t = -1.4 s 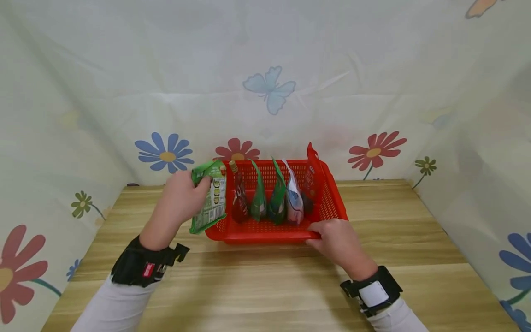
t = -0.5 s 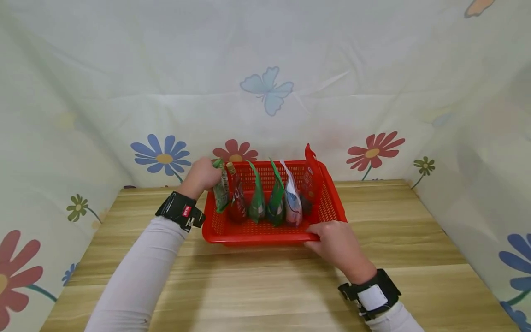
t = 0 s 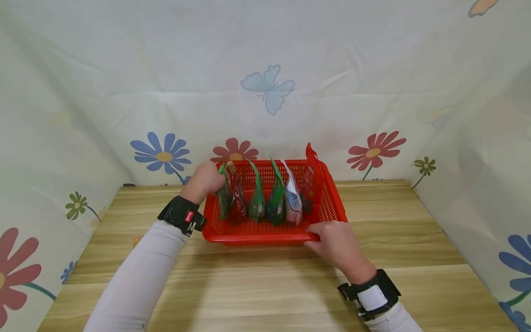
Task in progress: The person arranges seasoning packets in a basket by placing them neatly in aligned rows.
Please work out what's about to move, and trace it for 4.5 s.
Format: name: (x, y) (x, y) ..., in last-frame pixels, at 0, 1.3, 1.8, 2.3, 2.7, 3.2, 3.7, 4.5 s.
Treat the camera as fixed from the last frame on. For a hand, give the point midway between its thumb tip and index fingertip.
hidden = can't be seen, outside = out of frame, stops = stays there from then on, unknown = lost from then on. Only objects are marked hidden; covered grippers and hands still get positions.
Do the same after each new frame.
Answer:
clear pouch of orange spice powder: hidden (144, 263) (144, 263) (144, 263) (144, 263) (143, 263) (143, 264) (143, 288)
left hand: (231, 179) (235, 198) (222, 190) (187, 216) (161, 231) (157, 241) (155, 245) (167, 253)

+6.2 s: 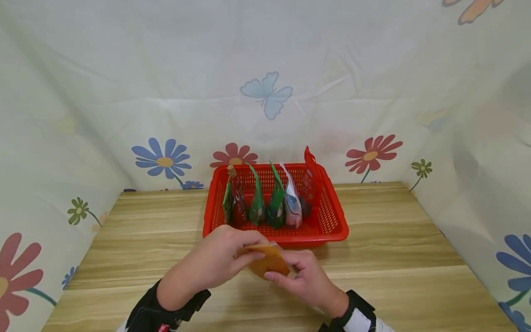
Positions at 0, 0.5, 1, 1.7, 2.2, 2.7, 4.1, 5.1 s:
clear pouch of orange spice powder: (267, 261) (267, 252) (275, 227) (252, 227) (248, 230) (239, 229) (214, 174) (219, 183)
left hand: (271, 252) (268, 240) (268, 226) (272, 228) (258, 225) (248, 219) (216, 164) (225, 180)
right hand: (269, 262) (273, 256) (279, 237) (257, 254) (280, 242) (298, 240) (305, 239) (304, 239)

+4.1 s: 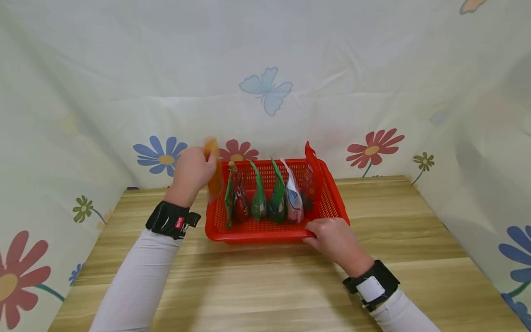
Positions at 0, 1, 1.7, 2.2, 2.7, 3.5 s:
clear pouch of orange spice powder: (214, 171) (219, 179) (222, 187) (223, 188) (223, 190) hidden
left hand: (217, 161) (226, 176) (228, 187) (228, 193) (230, 197) unknown

